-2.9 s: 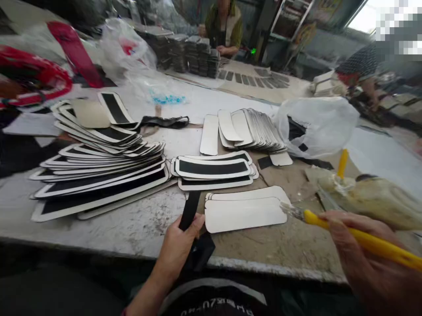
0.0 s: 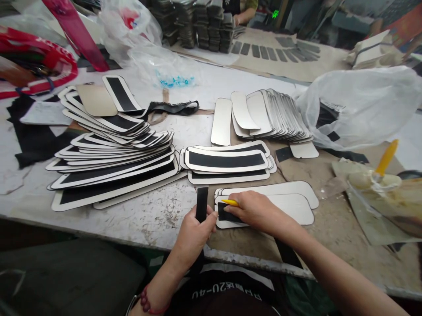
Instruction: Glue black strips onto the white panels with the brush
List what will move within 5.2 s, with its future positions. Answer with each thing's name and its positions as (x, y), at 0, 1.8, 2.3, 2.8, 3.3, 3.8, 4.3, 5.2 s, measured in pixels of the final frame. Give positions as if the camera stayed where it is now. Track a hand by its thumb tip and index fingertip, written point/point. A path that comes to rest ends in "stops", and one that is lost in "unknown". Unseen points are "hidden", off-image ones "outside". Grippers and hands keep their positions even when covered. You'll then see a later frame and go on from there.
yellow-handled glue brush: (235, 204) (318, 214) (294, 198) (292, 197) (294, 197) (335, 209) (339, 217) (377, 247)
bunch of black strips: (202, 209) hidden (207, 212) (207, 211) (208, 210) (206, 211) (202, 214) (202, 220)
white rounded panel: (272, 209) (272, 209) (272, 209) (272, 209) (272, 209) (272, 209) (266, 221) (281, 225)
black strip: (254, 221) (249, 210) (252, 210) (252, 210) (251, 209) (256, 212) (257, 215) (274, 219)
right hand: (226, 208)/(233, 212) (290, 203)/(294, 201) (285, 199)/(293, 201) (283, 198)/(290, 199) (284, 200)/(290, 199) (319, 201)/(322, 209) (316, 211)/(322, 224) (342, 221)/(349, 232)

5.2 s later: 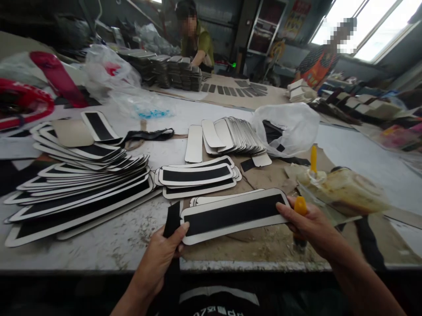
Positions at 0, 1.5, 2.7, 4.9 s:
yellow-handled glue brush: (300, 219) (288, 225) (265, 194) (310, 193)
bunch of black strips: (173, 226) (165, 226) (183, 207) (185, 214)
white rounded panel: (235, 217) (233, 213) (201, 171) (201, 171)
black strip: (235, 216) (232, 212) (201, 171) (201, 171)
left hand: (190, 223)/(181, 236) (184, 219)/(181, 224) (198, 206)/(193, 211) (198, 216)/(191, 226)
right hand: (277, 206)/(287, 215) (277, 200)/(280, 212) (277, 175)/(260, 186) (326, 185)/(325, 185)

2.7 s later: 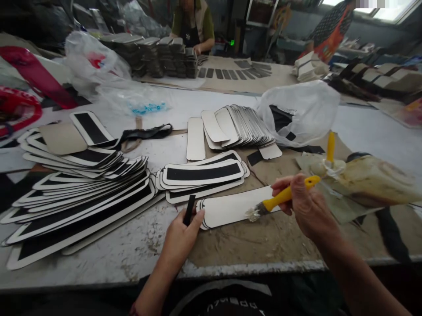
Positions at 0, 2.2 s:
yellow-handled glue brush: (282, 197) (334, 192)
left hand: (204, 211)/(200, 215) (206, 222)/(199, 233)
right hand: (297, 176)/(274, 187) (355, 183)/(354, 182)

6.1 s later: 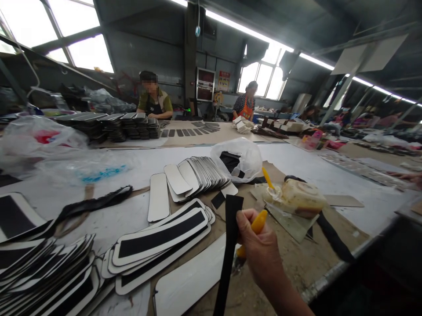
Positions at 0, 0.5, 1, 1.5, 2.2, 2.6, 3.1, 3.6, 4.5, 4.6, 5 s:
yellow-handled glue brush: (251, 237) (259, 228) (192, 272) (182, 272) (211, 268) (232, 238) (225, 239) (223, 239) (232, 230) (232, 232) (238, 223)
bunch of black strips: hidden hidden (142, 312) (143, 306) (149, 302) (150, 302) (150, 301) (151, 302) (151, 306) stops
black strip: (229, 250) (241, 245) (195, 298) (193, 286) (193, 285) (199, 272) (199, 271) (198, 269) (200, 269) stops
right hand: (237, 214)/(237, 225) (237, 229)/(242, 236) (184, 282)/(190, 287) (179, 278)/(182, 277) (205, 278)/(212, 274) (226, 245)/(231, 242) (223, 245)/(227, 242) (223, 244)/(226, 242) (229, 238)/(231, 235) (230, 237)/(232, 234) (234, 229)/(236, 224)

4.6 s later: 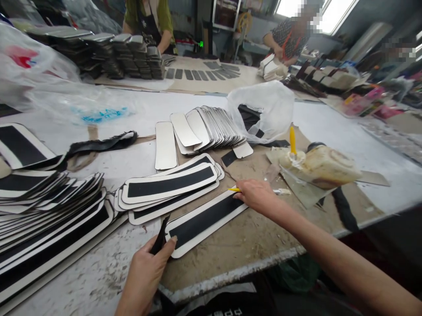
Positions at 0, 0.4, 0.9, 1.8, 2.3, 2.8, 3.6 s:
yellow-handled glue brush: (240, 190) (248, 184) (261, 194) (252, 205) (258, 200) (267, 212) (264, 230)
bunch of black strips: (160, 238) (159, 239) (160, 237) (155, 258) (141, 260) (126, 269) (124, 269)
white rounded panel: (207, 220) (207, 220) (207, 220) (205, 226) (202, 231) (206, 236) (195, 244)
black strip: (206, 220) (208, 219) (208, 219) (205, 226) (202, 230) (206, 234) (196, 242)
left hand: (177, 234)/(172, 241) (176, 233)/(172, 237) (176, 234)/(172, 242) (165, 254)/(156, 255) (158, 253)/(151, 250) (141, 262)/(148, 267) (148, 261)/(146, 253)
right hand: (237, 195)/(240, 193) (243, 188)/(246, 184) (250, 191)/(251, 196) (248, 204)/(244, 198) (249, 199)/(244, 200) (245, 203)/(258, 210) (244, 207)/(250, 210)

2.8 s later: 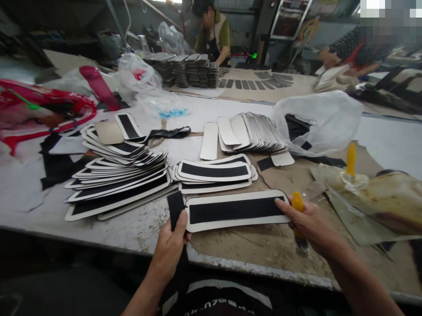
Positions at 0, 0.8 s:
yellow-handled glue brush: (299, 218) (292, 228)
left hand: (187, 214)/(188, 222) (190, 216)/(187, 213)
right hand: (276, 202)/(289, 214) (276, 201)/(280, 209)

